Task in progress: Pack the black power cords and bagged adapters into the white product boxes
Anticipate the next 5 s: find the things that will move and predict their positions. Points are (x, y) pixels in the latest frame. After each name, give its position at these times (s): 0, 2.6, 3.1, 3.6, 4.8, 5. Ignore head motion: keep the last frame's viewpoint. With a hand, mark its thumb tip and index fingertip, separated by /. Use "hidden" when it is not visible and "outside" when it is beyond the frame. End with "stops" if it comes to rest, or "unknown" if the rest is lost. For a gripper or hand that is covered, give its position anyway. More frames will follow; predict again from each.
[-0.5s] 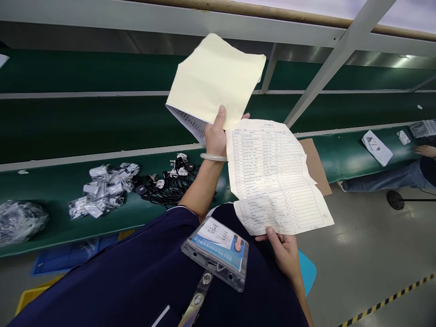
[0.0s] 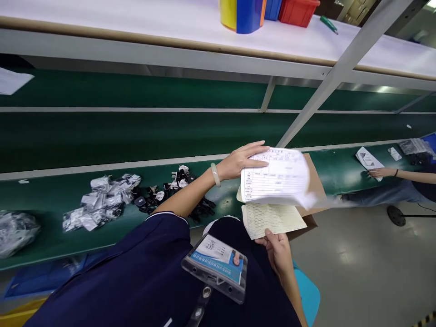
stapled white and yellow paper forms: (274, 189) (278, 194) (277, 186) (272, 183) (261, 184) (251, 193)
left hand: (261, 176)/(265, 165) (248, 157)/(250, 163) (241, 150)/(251, 159) (239, 147)/(252, 154) (241, 163)/(240, 164) (234, 179)/(231, 174)
right hand: (266, 229)/(264, 218) (284, 221)/(289, 214) (279, 223)/(286, 212) (272, 225)/(279, 210) (261, 208)/(261, 205) (255, 210)/(255, 207)

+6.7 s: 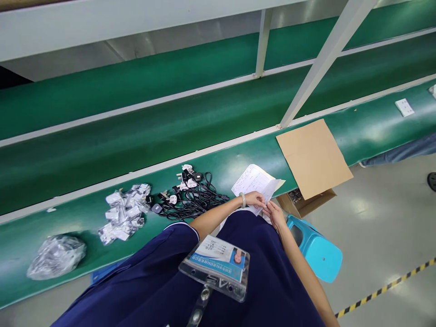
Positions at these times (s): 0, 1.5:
left hand: (267, 208)/(263, 205) (228, 168)/(227, 170)
right hand: (267, 203)/(265, 202) (271, 210)/(273, 212)

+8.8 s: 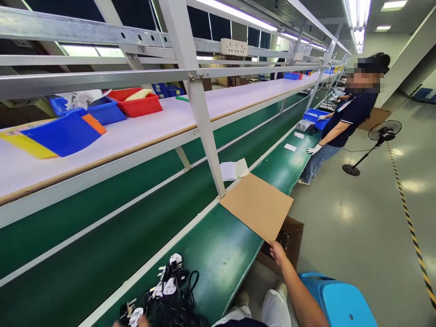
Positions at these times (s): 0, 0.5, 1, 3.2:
open brown cardboard carton: (284, 245) (284, 245) (288, 233) (297, 219)
right hand: (270, 241)/(270, 240) (315, 300)/(317, 308) (299, 256)/(295, 253) (276, 241)/(275, 240)

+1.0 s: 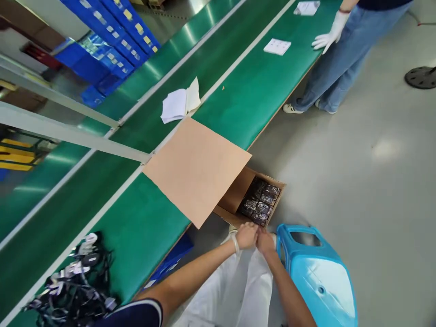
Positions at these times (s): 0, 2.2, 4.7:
open brown cardboard carton: (252, 202) (266, 204) (266, 204)
cardboard divider grid: hidden (253, 213) (190, 184)
left hand: (257, 235)/(259, 231) (221, 208)/(234, 201) (175, 195)/(175, 186)
right hand: (257, 232)/(256, 227) (255, 202)/(255, 200) (250, 209)/(249, 211)

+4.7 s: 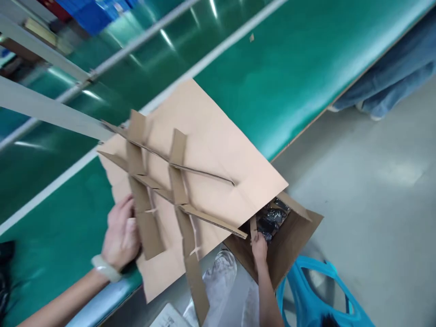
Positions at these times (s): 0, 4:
left hand: (133, 219)/(138, 196) (256, 225)/(257, 226)
right hand: (258, 235)/(255, 236) (288, 208)/(289, 208)

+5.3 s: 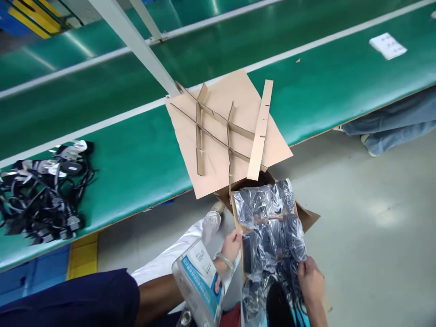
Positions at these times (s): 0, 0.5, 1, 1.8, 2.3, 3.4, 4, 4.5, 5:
open brown cardboard carton: (272, 204) (272, 204) (272, 204) (272, 204) (272, 204) (272, 204) (272, 204) (272, 204) (263, 211)
cardboard tray of bagged adapters: (271, 250) (305, 286) (149, 185) (131, 160) (129, 157) stops
black adapter in clear bag: (244, 207) (257, 243) (104, 124) (94, 129) hidden outside outside (16, 117) (84, 139)

